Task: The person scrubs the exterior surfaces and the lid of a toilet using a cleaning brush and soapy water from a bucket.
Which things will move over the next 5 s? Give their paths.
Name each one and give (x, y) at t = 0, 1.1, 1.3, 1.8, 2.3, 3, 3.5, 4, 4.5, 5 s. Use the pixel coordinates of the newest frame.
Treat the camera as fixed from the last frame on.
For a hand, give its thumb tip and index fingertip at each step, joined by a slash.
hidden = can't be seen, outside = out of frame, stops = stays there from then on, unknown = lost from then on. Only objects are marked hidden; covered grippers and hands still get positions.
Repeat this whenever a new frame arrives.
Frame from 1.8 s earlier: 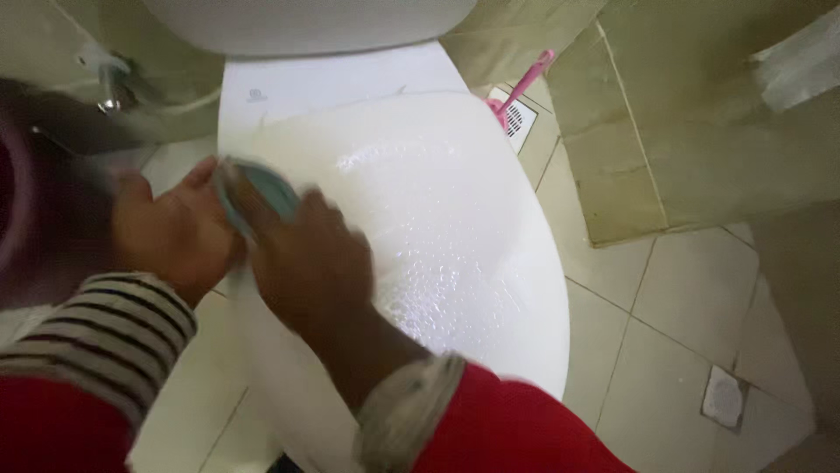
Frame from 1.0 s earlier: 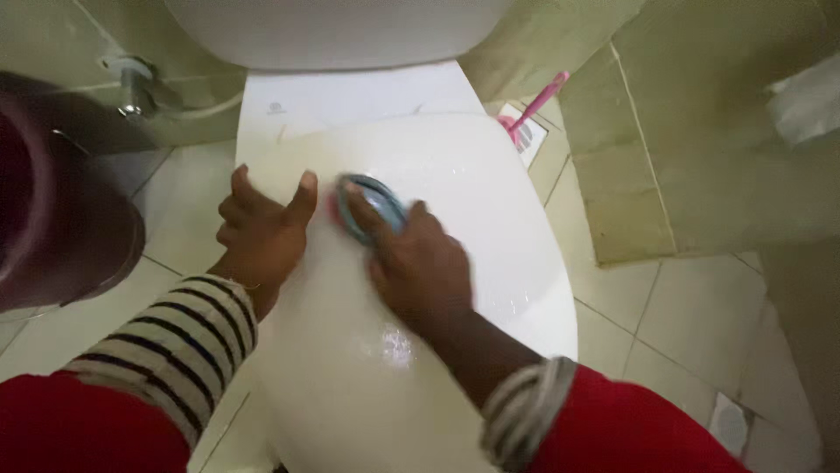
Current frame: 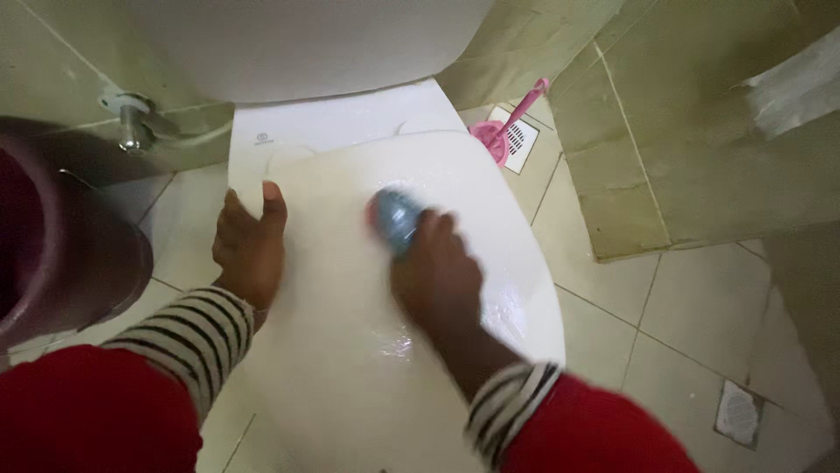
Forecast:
teal scrub brush with red bristles: (409, 239) (451, 174) (323, 209) (361, 205) (355, 195) (403, 204) (488, 130) (448, 213) (350, 273) (322, 289)
left hand: (272, 184)/(229, 189) (257, 170)/(236, 182) (255, 168)/(238, 179) (254, 172)/(234, 187) (260, 173)/(233, 185) (322, 237)/(229, 186) (321, 246)/(230, 186) (319, 246)/(227, 187) (233, 163)/(228, 178) (237, 164)/(244, 174)
right hand: (407, 247)/(433, 214) (431, 196)/(460, 170) (338, 227)/(358, 193) (378, 221)/(396, 189) (364, 210)/(380, 189) (404, 216)/(422, 184) (466, 126)/(504, 102) (444, 214)/(453, 178) (364, 274)/(370, 240) (319, 289)/(331, 249)

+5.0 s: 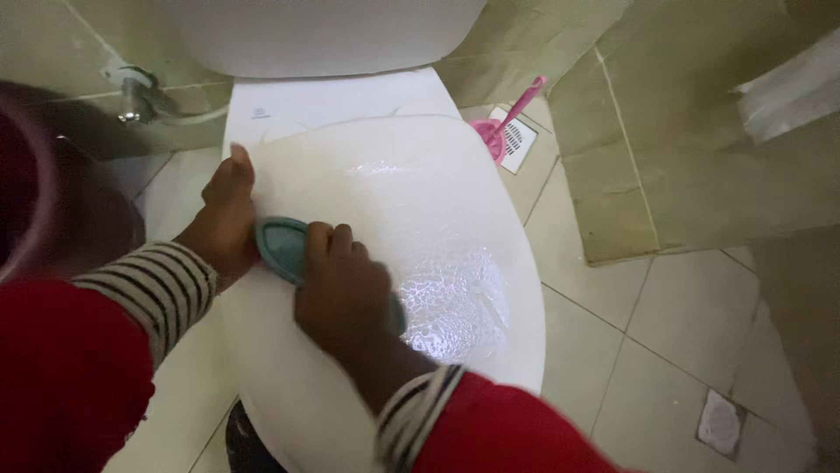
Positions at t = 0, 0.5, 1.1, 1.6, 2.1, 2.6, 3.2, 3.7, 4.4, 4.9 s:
teal scrub brush with red bristles: (322, 269) (341, 273) (339, 271) (332, 244) (456, 231) (450, 237) (469, 188) (486, 185) (370, 226) (411, 170)
left hand: (243, 139)/(249, 151) (236, 169)/(283, 192) (222, 190)/(295, 189) (227, 192)/(297, 195) (329, 192)/(260, 174) (312, 176)/(230, 175) (293, 171)/(230, 174) (305, 171)/(233, 173) (302, 170)/(232, 166) (306, 169)/(232, 164)
right hand: (319, 269)/(333, 231) (330, 282)/(345, 237) (331, 273)/(343, 232) (319, 243)/(335, 206) (436, 236)/(466, 203) (433, 240)/(462, 205) (442, 204)/(469, 179) (461, 198)/(493, 171) (377, 230)/(394, 202) (409, 183)/(434, 147)

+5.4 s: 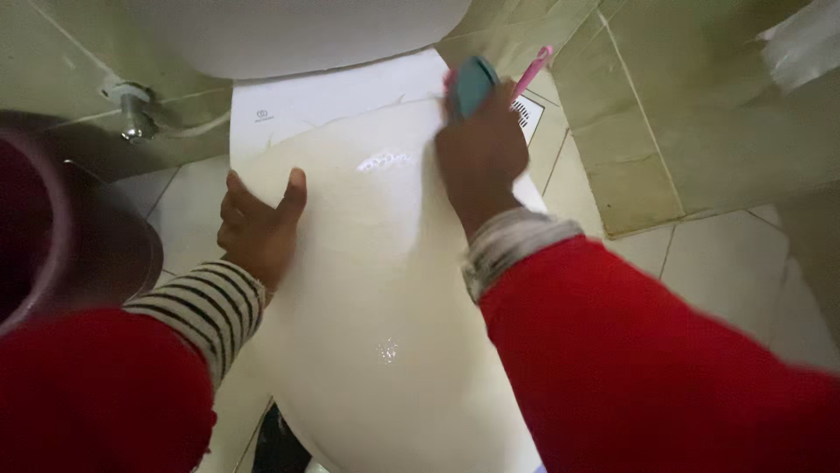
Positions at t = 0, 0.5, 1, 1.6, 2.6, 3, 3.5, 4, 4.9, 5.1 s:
teal scrub brush with red bristles: (476, 112) (498, 153) (463, 246) (431, 228) (431, 260) (362, 289) (318, 186) (354, 272) (442, 228) (374, 301)
left hand: (303, 178)/(228, 181) (305, 183)/(228, 183) (288, 182)/(228, 182) (274, 172)/(227, 181) (268, 166)/(242, 175) (264, 167)/(242, 175) (263, 165)/(281, 154) (251, 158)/(240, 173) (266, 168)/(245, 175) (237, 212)/(234, 197)
right hand: (456, 114)/(501, 94) (472, 168)/(525, 129) (441, 254)/(456, 217) (417, 236)/(439, 191) (417, 259)/(433, 213) (362, 288)/(374, 237) (300, 190)/(323, 148) (351, 275)/(360, 227) (433, 240)/(459, 199) (375, 299)/(386, 247)

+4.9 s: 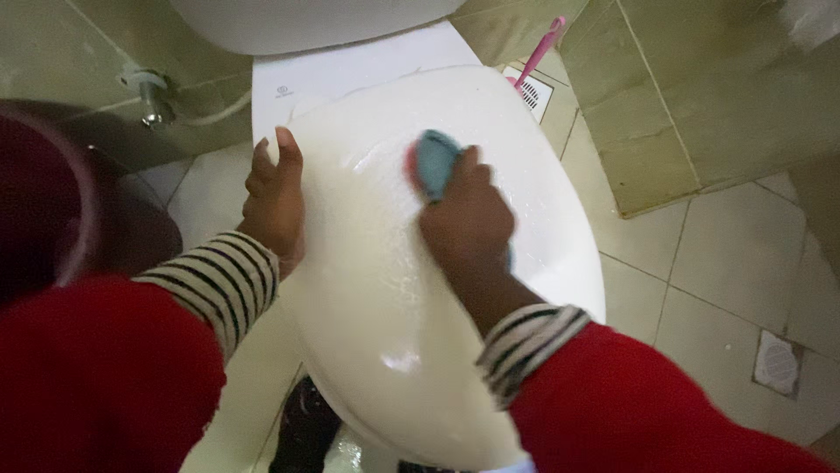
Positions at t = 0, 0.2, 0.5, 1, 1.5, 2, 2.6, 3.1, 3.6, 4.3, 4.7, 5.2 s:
teal scrub brush with red bristles: (454, 193) (388, 265) (411, 177) (457, 175) (417, 233) (381, 298) (457, 237) (486, 230) (471, 245) (492, 179) (495, 251) (482, 304)
left hand: (280, 130)/(258, 143) (254, 171)/(249, 162) (233, 210)/(271, 190) (230, 222)/(268, 199) (269, 241)/(270, 217) (269, 245)/(277, 220) (276, 239)/(276, 223) (274, 229)/(266, 227) (269, 222)/(263, 225) (369, 239)/(266, 229) (376, 264)/(256, 229) (390, 280)/(245, 228)
right hand: (445, 205)/(472, 164) (389, 263)/(399, 211) (388, 193)/(411, 138) (426, 190)/(452, 139) (398, 243)/(398, 193) (371, 314)/(355, 256) (430, 247)/(448, 196) (455, 240)/(477, 189) (447, 248)/(469, 199) (468, 188)/(512, 152) (477, 253)/(499, 205) (466, 300)/(487, 257)

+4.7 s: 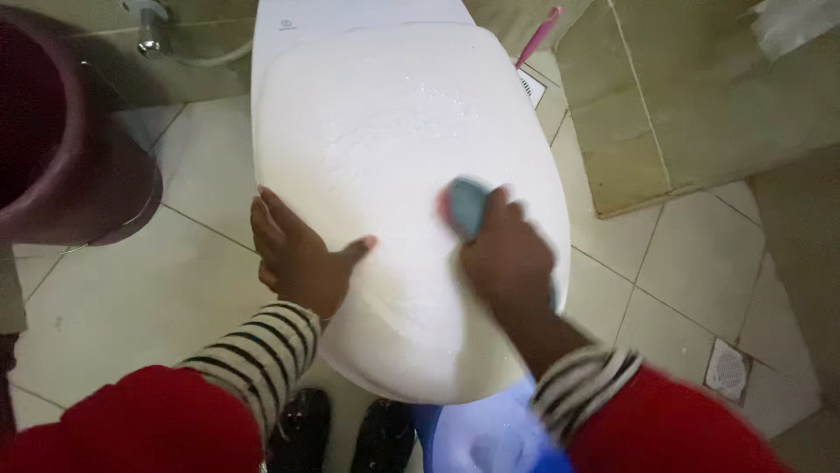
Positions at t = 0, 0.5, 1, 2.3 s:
teal scrub brush with red bristles: (490, 235) (473, 284) (432, 266) (476, 161)
left hand: (373, 238)/(255, 192) (385, 255)/(244, 189) (381, 265)/(242, 181) (371, 264)/(245, 178)
right hand: (473, 235)/(498, 191) (459, 279)/(482, 240) (427, 262)/(444, 215) (450, 173)/(487, 124)

